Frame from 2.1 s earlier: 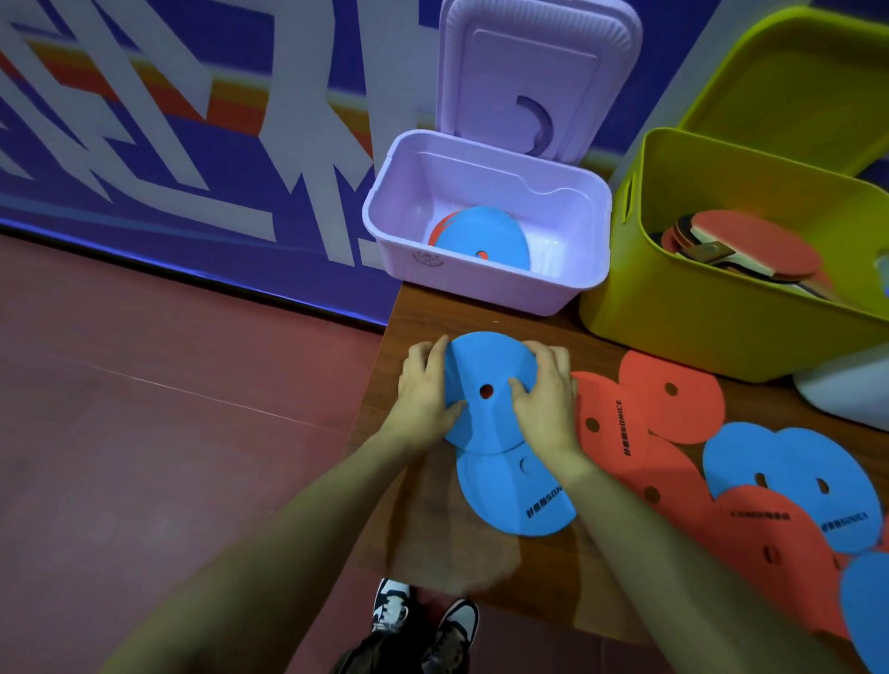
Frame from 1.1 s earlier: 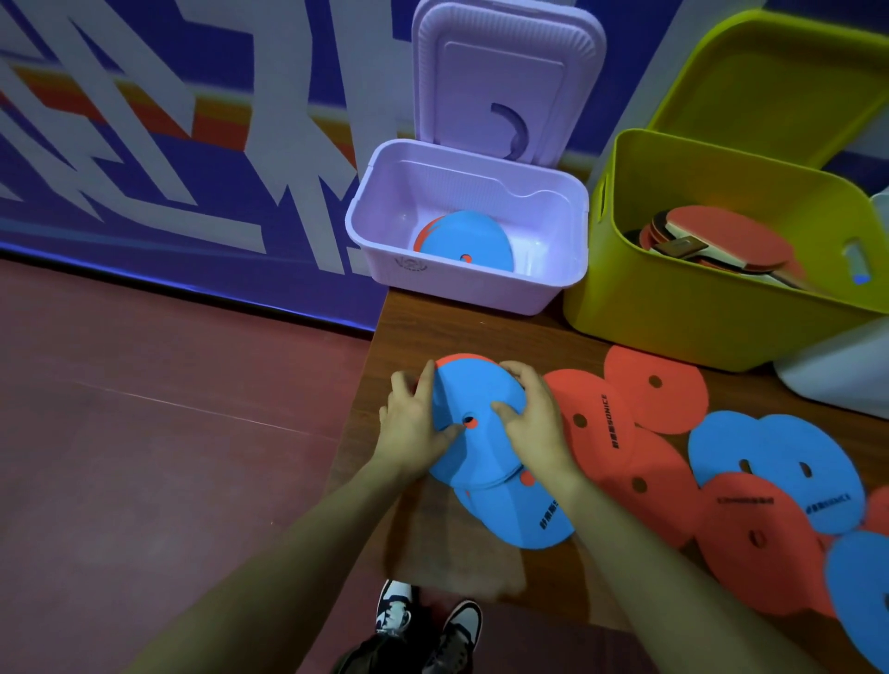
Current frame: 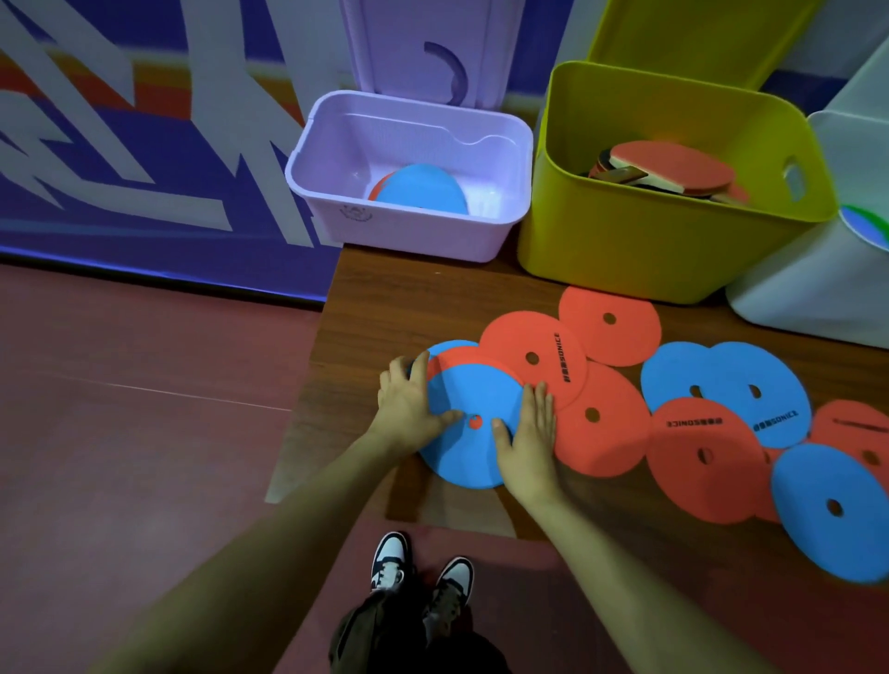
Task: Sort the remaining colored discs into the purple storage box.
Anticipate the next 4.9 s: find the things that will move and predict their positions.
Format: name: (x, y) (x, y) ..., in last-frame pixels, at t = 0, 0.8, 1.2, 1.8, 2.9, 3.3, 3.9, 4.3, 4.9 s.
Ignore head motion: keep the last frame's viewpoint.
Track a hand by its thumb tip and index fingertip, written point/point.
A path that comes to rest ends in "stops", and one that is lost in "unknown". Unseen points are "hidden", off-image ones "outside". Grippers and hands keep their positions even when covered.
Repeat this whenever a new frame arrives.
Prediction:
stack of blue and red discs: (474, 424) (456, 408) (481, 379) (480, 379) (494, 371) (498, 366) (474, 277) (415, 125) (413, 205)
red printed disc: (533, 357) (504, 344) (513, 318) (515, 316) hidden hidden hidden hidden hidden
left hand: (464, 412)/(425, 349) (452, 399)/(426, 336) (468, 356)/(470, 298) (472, 354)/(457, 309) (478, 357)/(468, 306) (479, 359)/(453, 310) (445, 263)/(416, 191) (384, 118)/(362, 40) (391, 177)/(383, 147)
right hand: (495, 417)/(529, 382) (495, 387)/(540, 354) (508, 356)/(544, 321) (512, 368)/(525, 342) (522, 368)/(547, 340) (534, 351)/(545, 321) (516, 256)/(532, 219) (462, 100)/(469, 62) (440, 178)/(452, 161)

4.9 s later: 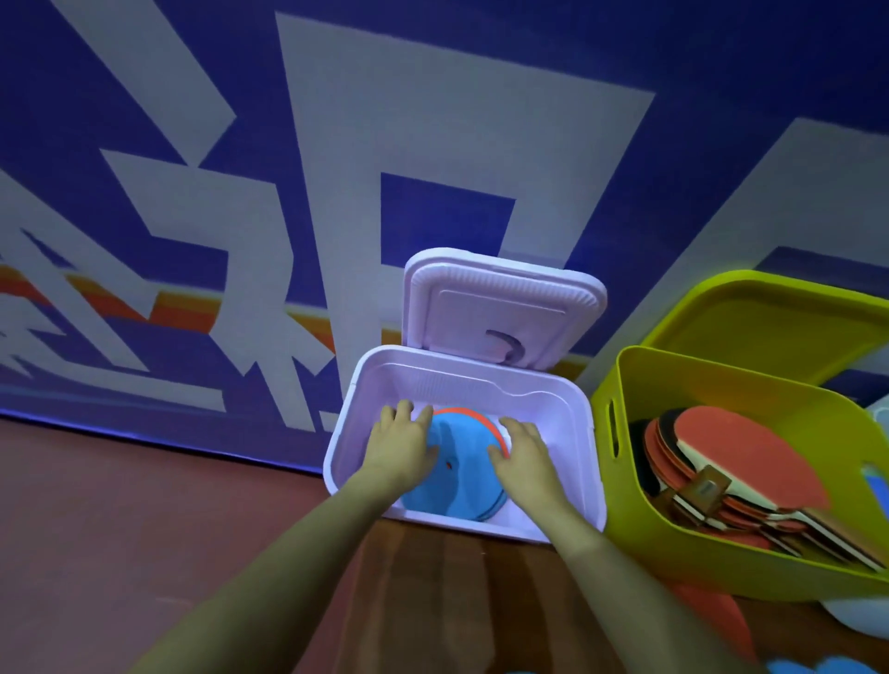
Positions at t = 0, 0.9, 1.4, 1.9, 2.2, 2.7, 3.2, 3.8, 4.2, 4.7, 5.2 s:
stack of blue and red discs: (456, 463) (468, 482) (468, 482) (468, 482) (468, 482) (468, 482) (468, 482) hidden hidden hidden hidden
stack of discs with blue printed top: outside outside outside outside outside outside outside (497, 472) (464, 455) stops
left hand: (436, 441)/(426, 400) outside/(481, 673) outside outside outside outside outside (472, 478)/(439, 377) (460, 453)/(440, 377) (459, 454)/(451, 391) (623, 651)/(582, 573)
right hand: (491, 445)/(501, 418) outside outside outside outside outside outside (542, 466)/(553, 397) (502, 460)/(507, 416) (515, 467)/(514, 430) (707, 668)/(676, 622)

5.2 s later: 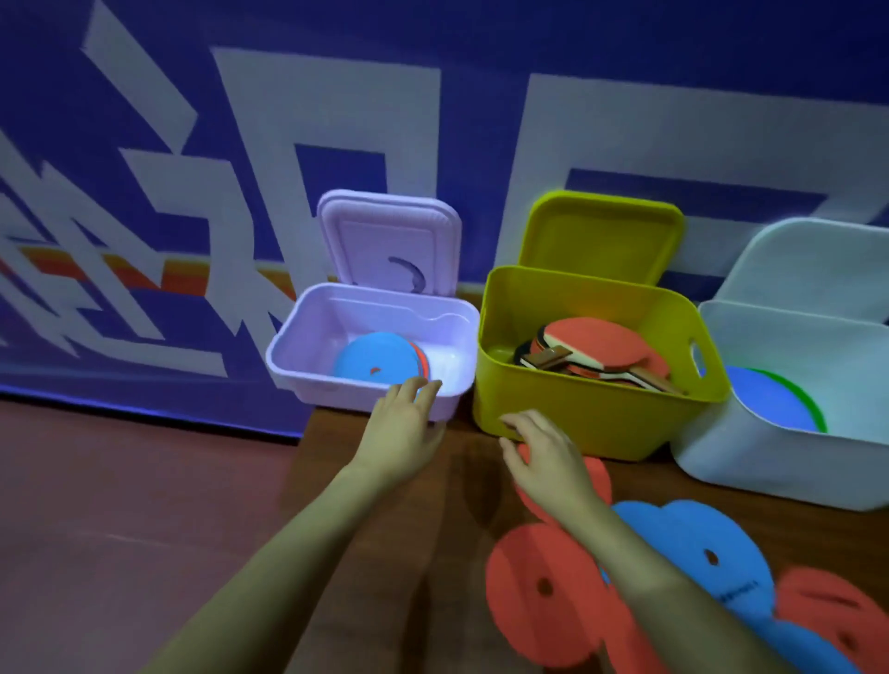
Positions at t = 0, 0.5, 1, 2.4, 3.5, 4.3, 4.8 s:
plain red disc: (546, 591) (551, 594) (551, 593) (494, 557) (483, 574) (658, 639) (675, 651)
plain red disc: (590, 481) (590, 481) (590, 481) (535, 508) hidden hidden hidden
left hand: (441, 427)/(434, 401) (518, 579)/(503, 527) (527, 597)/(510, 525) (482, 537)/(467, 501) (465, 571)/(443, 516) (642, 640)/(614, 562) (654, 656)/(621, 577)
right hand: (501, 439)/(498, 427) (564, 602)/(576, 526) (566, 581)/(564, 519) (541, 529)/(536, 529) (510, 570)/(515, 530) (692, 636)/(697, 590) (702, 638)/(713, 588)

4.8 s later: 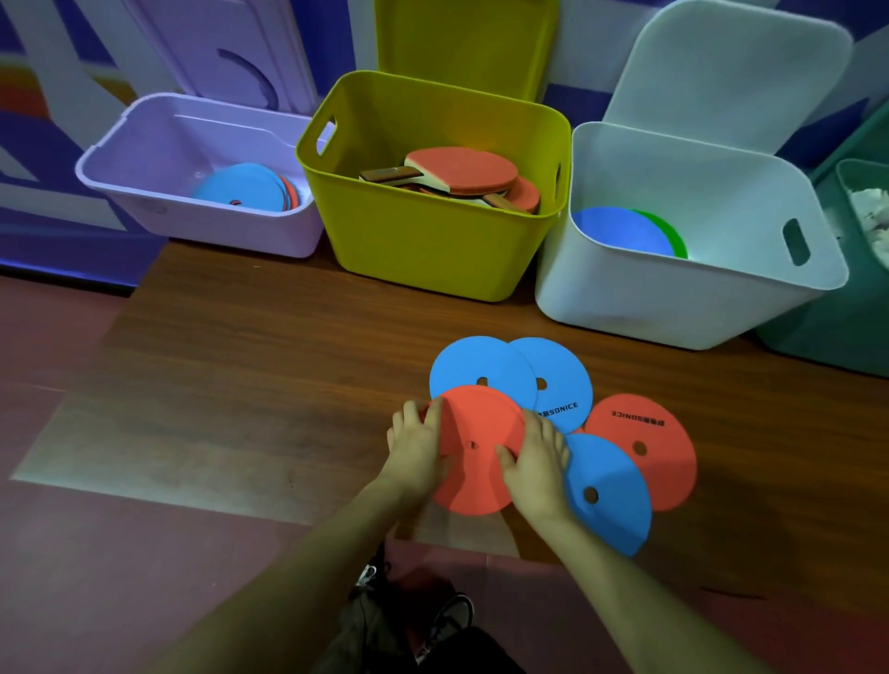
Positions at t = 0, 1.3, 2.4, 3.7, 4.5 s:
plain red disc: (474, 449) (477, 412) (354, 315) (244, 201) (243, 190)
plain blue disc: (482, 368) (481, 348) (324, 230) hidden hidden
left hand: (453, 451)/(441, 392) (448, 404)/(449, 351) (319, 320)/(289, 247) (191, 157)/(189, 121) (336, 284)/(346, 231)
right hand: (501, 440)/(527, 404) (508, 401)/(523, 354) (374, 300)/(378, 234) (234, 162)/(251, 141) (425, 299)/(428, 284)

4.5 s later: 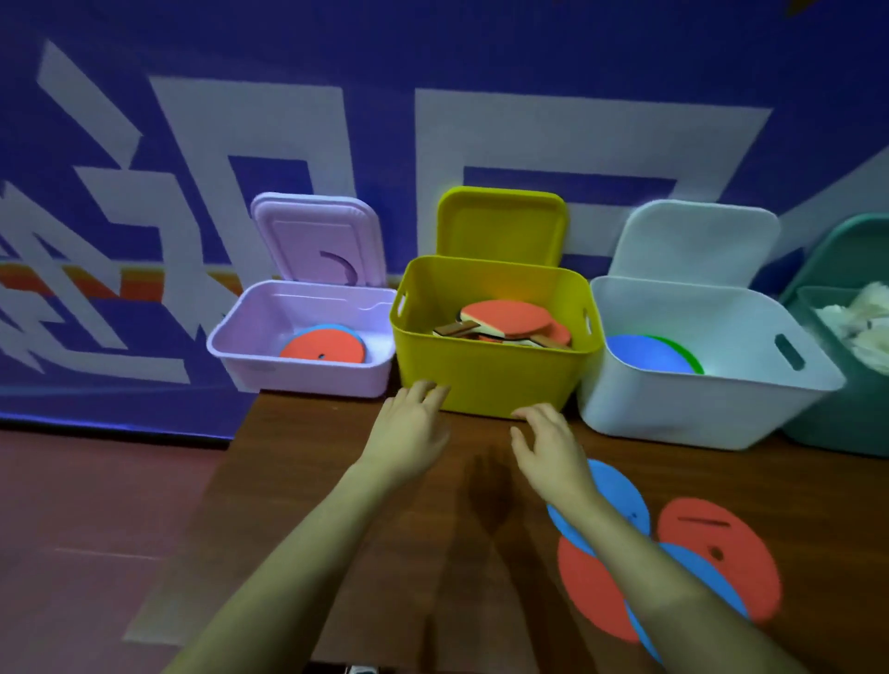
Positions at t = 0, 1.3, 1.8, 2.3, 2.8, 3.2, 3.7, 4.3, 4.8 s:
blue printed disc: (608, 503) (586, 523) (627, 523) (601, 543) (596, 548) hidden hidden hidden hidden
plain blue disc: (688, 591) (688, 591) (688, 591) (734, 664) (735, 656) (636, 555) (616, 586) (635, 580) (720, 551)
left hand: (445, 422)/(447, 379) (585, 531)/(568, 467) (641, 532)/(610, 471) (606, 571)/(580, 527) (632, 589)/(592, 553) (599, 562)/(573, 514) (606, 589)/(558, 541) (619, 587)/(579, 529) (695, 545)/(673, 486)
right hand: (514, 428)/(512, 415) (630, 513)/(628, 470) (698, 523)/(691, 479) (685, 614)/(679, 563) (690, 597)/(701, 589) (639, 508)/(630, 490) (620, 577)/(619, 513) (657, 558)/(643, 513) (746, 543)/(747, 508)

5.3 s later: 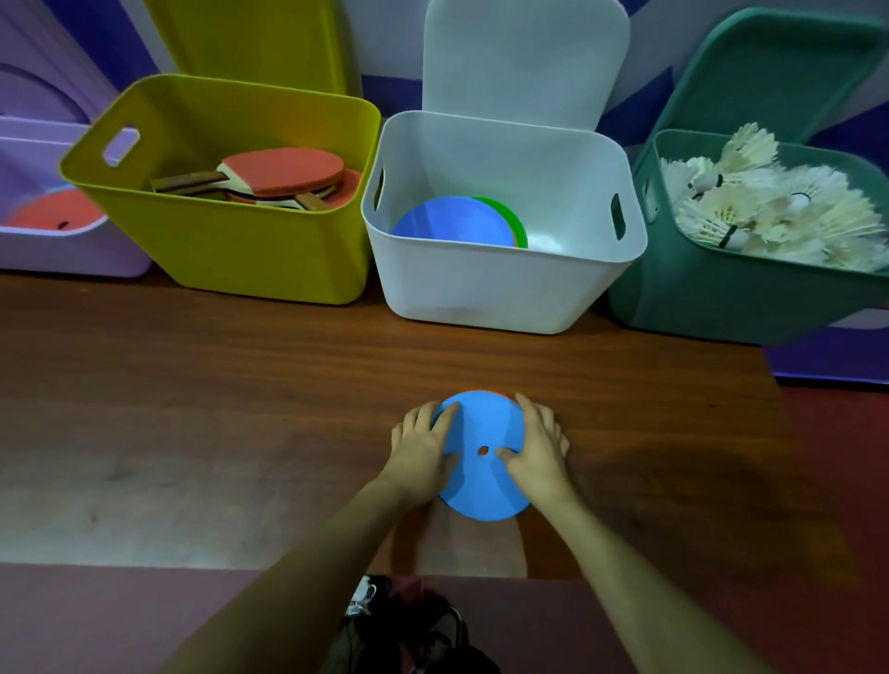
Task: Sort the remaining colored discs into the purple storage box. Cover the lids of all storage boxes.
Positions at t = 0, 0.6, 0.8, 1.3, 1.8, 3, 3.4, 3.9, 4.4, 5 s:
plain blue disc: (483, 453) (477, 467) (471, 466) (316, 377) (22, 166) (47, 215) stops
purple box lid: (42, 63) (42, 63) (42, 63) (42, 63) (42, 63) (42, 63) (24, 51) (30, 58) (18, 45) outside
left hand: (456, 447)/(452, 395) (453, 473)/(443, 408) (446, 474)/(433, 408) (273, 395)/(237, 316) outside outside outside outside outside outside
right hand: (500, 442)/(519, 391) (492, 459)/(503, 400) (487, 461)/(493, 400) (321, 369)/(314, 299) (30, 153)/(12, 72) outside/(2, 55) outside outside outside outside

